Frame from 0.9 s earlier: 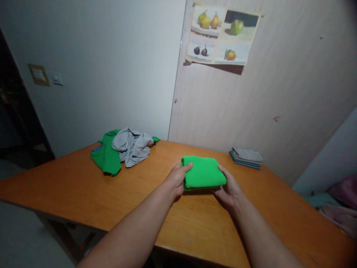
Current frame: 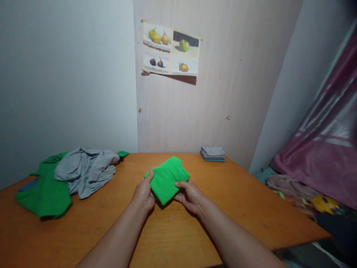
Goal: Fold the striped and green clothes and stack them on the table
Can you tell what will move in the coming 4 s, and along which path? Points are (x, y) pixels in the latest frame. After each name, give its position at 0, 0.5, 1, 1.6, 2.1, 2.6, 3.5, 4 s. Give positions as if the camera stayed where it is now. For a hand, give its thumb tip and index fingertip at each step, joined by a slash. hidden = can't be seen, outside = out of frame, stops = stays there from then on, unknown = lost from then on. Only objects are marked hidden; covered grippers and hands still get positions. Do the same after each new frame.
folded bright green garment: (168, 179) (184, 166) (219, 149) (219, 146) (216, 147) stops
left hand: (156, 170)/(160, 170) (161, 172)/(163, 178) (173, 183)/(171, 183) (174, 185)/(170, 185) stops
right hand: (176, 185)/(175, 178) (192, 170)/(191, 166) (222, 154)/(223, 151) (221, 148)/(221, 147) stops

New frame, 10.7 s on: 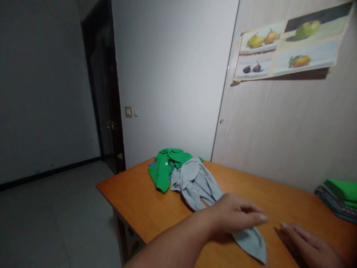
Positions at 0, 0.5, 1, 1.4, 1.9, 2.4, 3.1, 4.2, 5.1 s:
light gray polo shirt: (202, 190) (209, 194) (240, 215) (240, 214) (242, 206) (260, 245) (253, 240) (254, 243) (262, 242)
left hand: (266, 221)/(266, 217) (199, 183)/(191, 169) (251, 227)/(247, 228) (226, 178)/(228, 178) (205, 166)/(204, 165) (228, 184)/(230, 189) (222, 190)/(221, 192) unknown

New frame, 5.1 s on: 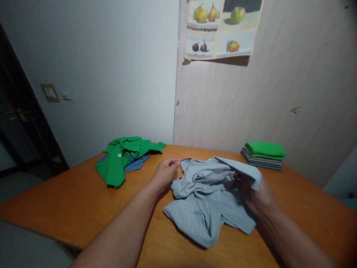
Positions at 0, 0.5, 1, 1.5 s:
light gray polo shirt: (207, 200) (209, 198) (210, 210) (209, 213)
left hand: (184, 163)/(182, 166) (195, 183)/(195, 177) (192, 183)/(193, 183) (199, 183)/(196, 180)

